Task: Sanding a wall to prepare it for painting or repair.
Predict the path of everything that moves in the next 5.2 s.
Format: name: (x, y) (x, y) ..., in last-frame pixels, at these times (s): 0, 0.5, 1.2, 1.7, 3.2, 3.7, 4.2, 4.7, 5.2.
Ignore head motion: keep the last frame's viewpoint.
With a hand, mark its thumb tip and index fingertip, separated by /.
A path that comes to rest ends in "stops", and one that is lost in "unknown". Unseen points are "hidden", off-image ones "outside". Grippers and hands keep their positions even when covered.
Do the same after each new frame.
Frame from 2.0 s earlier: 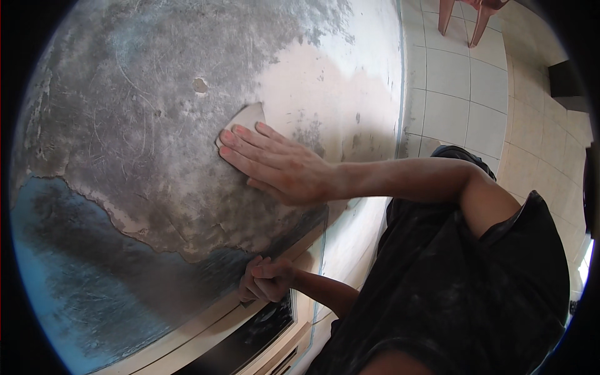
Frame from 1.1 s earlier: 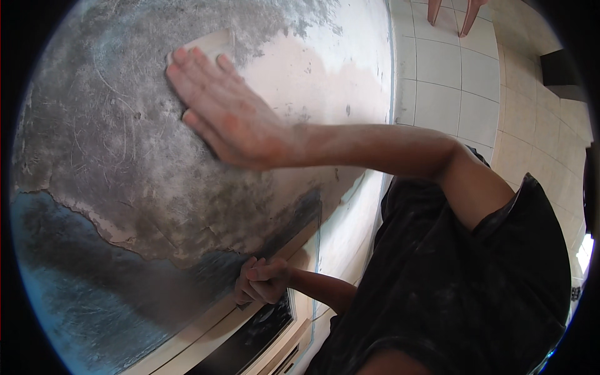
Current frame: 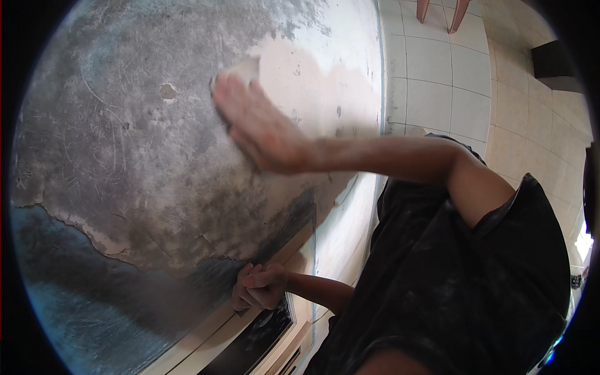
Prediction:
folded sandpaper sheet: (237, 81) (247, 146) (263, 64) (276, 74) (294, 47) (295, 43) (286, 53) (277, 65) (286, 46)
right hand: (237, 133)/(220, 93) (257, 186)/(232, 165) (250, 114)/(248, 68) (263, 96)/(266, 56) (272, 40)/(287, 38) (268, 43)/(286, 36) unknown

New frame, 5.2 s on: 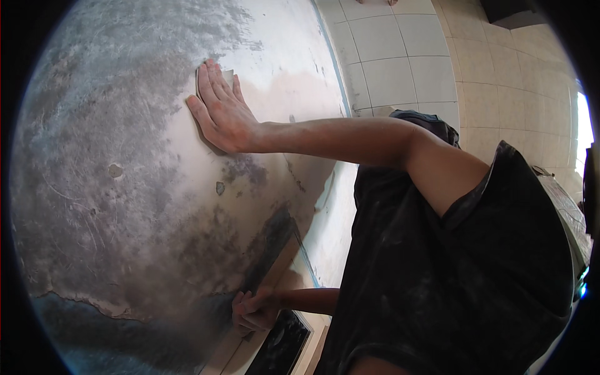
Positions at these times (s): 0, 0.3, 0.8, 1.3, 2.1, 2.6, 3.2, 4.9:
folded sandpaper sheet: (215, 84) (218, 73) (209, 91) (194, 65) (192, 62) (196, 81) (205, 69) (223, 61)
right hand: (194, 111)/(209, 75) (190, 94)/(207, 59) (187, 104)/(200, 68) (178, 85)/(189, 48) (180, 81)/(181, 44) (184, 92)/(185, 54) (190, 95)/(197, 54) (232, 69)/(244, 66)

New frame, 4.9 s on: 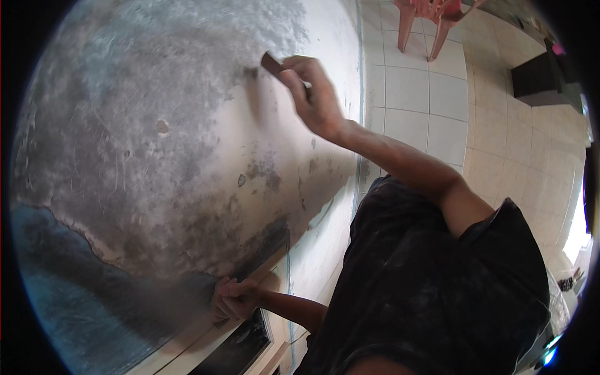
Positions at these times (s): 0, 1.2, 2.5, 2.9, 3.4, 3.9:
folded sandpaper sheet: (278, 70) (259, 89) (253, 97) (256, 103) (262, 82) (262, 102)
right hand: (284, 81)/(293, 81) (264, 120)/(248, 87) (245, 132)/(243, 105) (238, 127)/(241, 89) (246, 97)/(258, 69) (245, 106)/(261, 81)

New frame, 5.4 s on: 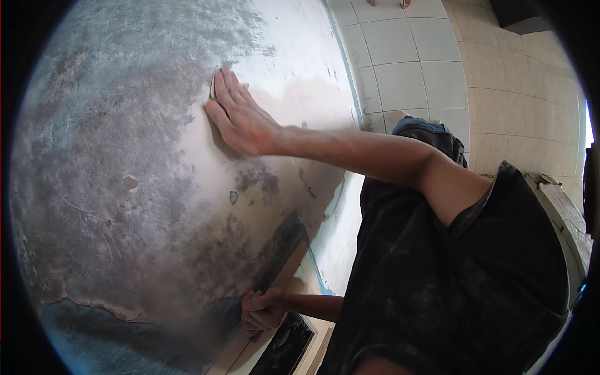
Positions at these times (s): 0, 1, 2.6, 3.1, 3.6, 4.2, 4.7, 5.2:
folded sandpaper sheet: (229, 95) (227, 115) (230, 103) (228, 103) (226, 103) (221, 92) (217, 109) (210, 101)
right hand: (210, 108)/(223, 78) (206, 119)/(222, 87) (215, 126)/(224, 92) unknown

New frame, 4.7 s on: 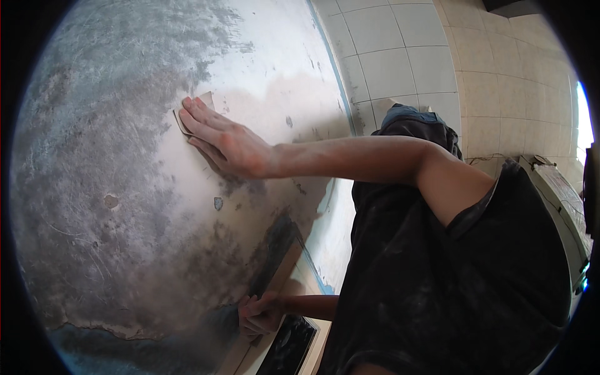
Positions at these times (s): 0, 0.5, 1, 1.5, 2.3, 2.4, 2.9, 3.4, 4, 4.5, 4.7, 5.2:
folded sandpaper sheet: (194, 113) (185, 107) (168, 106) (174, 99) (169, 97) (170, 74) (158, 111) (174, 118) (196, 114) (198, 108) (198, 105) (197, 113)
right hand: (190, 138)/(183, 106) (181, 144)/(176, 103) (168, 135)/(157, 95) (171, 122)/(160, 88) (167, 114)/(157, 81) (164, 105)/(158, 73) (157, 132)/(143, 96) (168, 139)/(161, 98) (175, 129)/(186, 91) unknown

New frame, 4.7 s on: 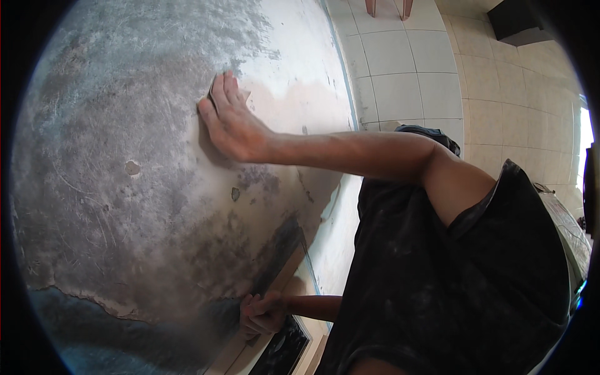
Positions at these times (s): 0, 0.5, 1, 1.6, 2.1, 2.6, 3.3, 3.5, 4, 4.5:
folded sandpaper sheet: (229, 99) (226, 107) (232, 93) (218, 96) (211, 104) (253, 164) (291, 219) (275, 205) (234, 110) (247, 87)
left hand: (243, 313)/(257, 298) (243, 313)/(257, 298) (242, 311)/(257, 297) (242, 308)/(254, 295) (241, 308)/(255, 296) (251, 300)/(263, 291) (291, 226)/(272, 209) (288, 224)/(274, 209) (225, 330)/(223, 313) (211, 336)/(212, 321)
right hand: (202, 108)/(222, 83) (203, 117)/(221, 89) (204, 110)/(223, 81) (188, 111)/(210, 78) (186, 126)/(203, 88) (246, 158)/(234, 150) (302, 235)/(276, 229) (285, 208)/(257, 196) (232, 121)/(227, 95) (240, 95)/(239, 75)

